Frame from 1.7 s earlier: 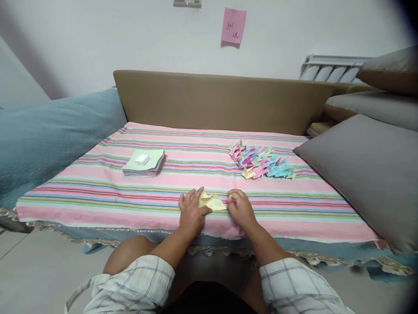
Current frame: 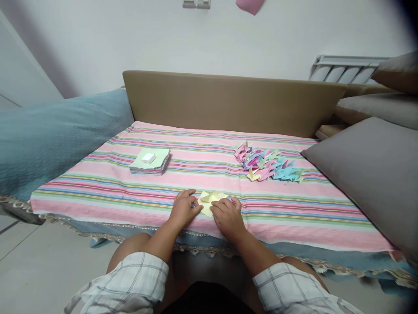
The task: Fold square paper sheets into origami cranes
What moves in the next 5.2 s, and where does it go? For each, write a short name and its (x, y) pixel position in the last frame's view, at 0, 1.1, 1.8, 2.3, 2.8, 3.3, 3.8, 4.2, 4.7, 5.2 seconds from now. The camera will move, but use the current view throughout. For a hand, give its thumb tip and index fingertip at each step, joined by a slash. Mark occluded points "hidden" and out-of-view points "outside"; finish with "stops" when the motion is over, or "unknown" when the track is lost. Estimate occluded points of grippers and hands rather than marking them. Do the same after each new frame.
left hand: (200, 206)/(197, 208) (199, 223)/(209, 212) (196, 221)/(197, 209) (207, 224)/(212, 215) (208, 227)/(216, 209) stops
right hand: (213, 210)/(210, 210) (213, 211)/(209, 210) (214, 212)/(210, 211) (218, 213)/(215, 211) (223, 212)/(216, 209) (224, 210)/(217, 206) (225, 201)/(224, 198) (222, 201)/(223, 203) (219, 201)/(221, 204) (219, 203)/(222, 205)

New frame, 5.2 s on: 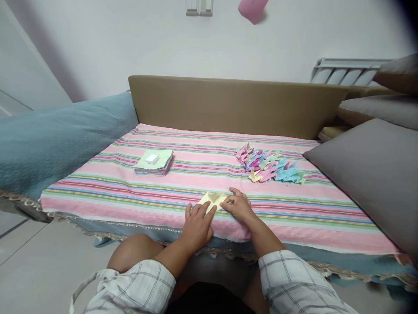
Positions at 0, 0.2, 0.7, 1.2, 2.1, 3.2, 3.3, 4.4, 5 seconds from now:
left hand: (208, 227)/(217, 208) (210, 227)/(217, 208) (211, 228)/(220, 209) (210, 228)/(220, 210) (210, 228)/(220, 210) (211, 227)/(220, 209) (211, 227)/(220, 209) (206, 227)/(208, 207) (205, 227)/(204, 206)
right hand: (221, 203)/(224, 205) (222, 205)/(224, 205) (231, 205)/(229, 201) (228, 202)/(229, 204) (227, 202)/(227, 203) (229, 205)/(230, 203) (233, 205)/(231, 202) (223, 217)/(212, 212) (219, 218)/(209, 210)

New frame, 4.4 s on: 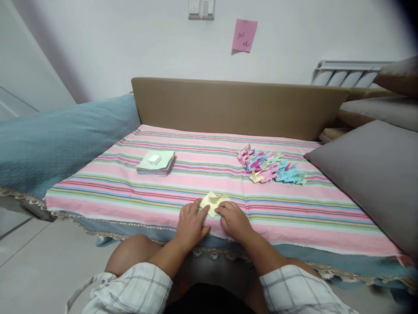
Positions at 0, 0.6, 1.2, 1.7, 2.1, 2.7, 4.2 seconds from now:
left hand: (207, 226)/(209, 206) (206, 227)/(205, 206) (215, 223)/(219, 212) (209, 211)/(215, 206) (210, 211)/(215, 205) (207, 211)/(215, 211) (211, 210)/(209, 209)
right hand: (224, 217)/(213, 212) (220, 218)/(211, 210) (228, 204)/(222, 201) (232, 196)/(227, 198) (225, 204)/(222, 197) (226, 211)/(216, 206) (219, 205)/(218, 209)

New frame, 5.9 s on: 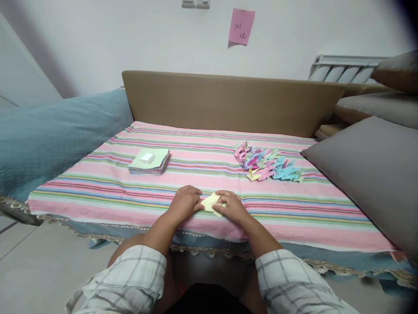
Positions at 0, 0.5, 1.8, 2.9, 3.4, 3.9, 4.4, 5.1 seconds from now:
left hand: (203, 208)/(201, 207) (204, 210)/(201, 207) (198, 208)/(198, 209) (194, 209)/(195, 204) (201, 224)/(210, 215) (210, 228)/(215, 213) (209, 232)/(214, 214) (211, 227)/(216, 213)
right hand: (213, 207)/(216, 207) (213, 207)/(216, 206) (214, 207)/(211, 203) (214, 207)/(211, 203) (214, 207)/(211, 203) (213, 206)/(211, 202) (214, 206)/(212, 202) (221, 203)/(222, 206)

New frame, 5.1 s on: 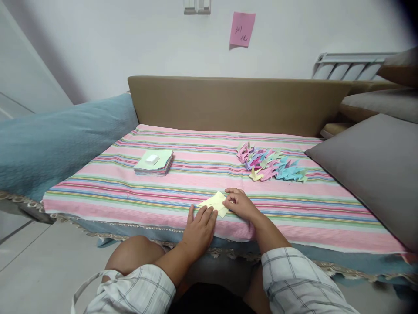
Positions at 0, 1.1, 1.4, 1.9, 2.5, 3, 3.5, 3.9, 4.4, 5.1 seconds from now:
right hand: (224, 202)/(225, 205) (233, 204)/(229, 203) (234, 205)/(229, 202) (237, 199)/(235, 201) (228, 200)/(235, 212) (226, 201)/(230, 209) (226, 201)/(229, 209) (225, 202)/(230, 209) (226, 200)/(231, 209) (225, 204)/(231, 209)

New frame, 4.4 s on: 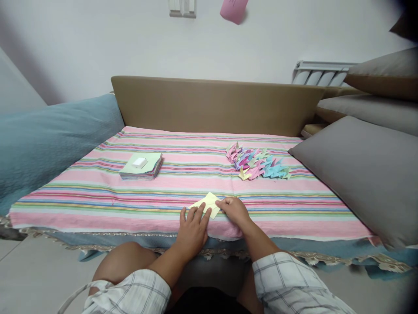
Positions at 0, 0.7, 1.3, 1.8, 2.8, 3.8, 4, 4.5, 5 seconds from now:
left hand: (206, 228)/(212, 209) (206, 229)/(212, 209) (206, 228)/(212, 211) (207, 231)/(209, 211) (207, 231)/(209, 205) (208, 231)/(209, 204) (207, 229)/(209, 204) (200, 233)/(208, 214) (192, 228)/(199, 211)
right hand: (217, 201)/(222, 210) (216, 205)/(221, 210) (213, 209)/(207, 200) (205, 230)/(204, 206) (214, 227)/(215, 204) (222, 207)/(226, 198) (205, 226)/(205, 201) (209, 226)/(208, 204) unknown

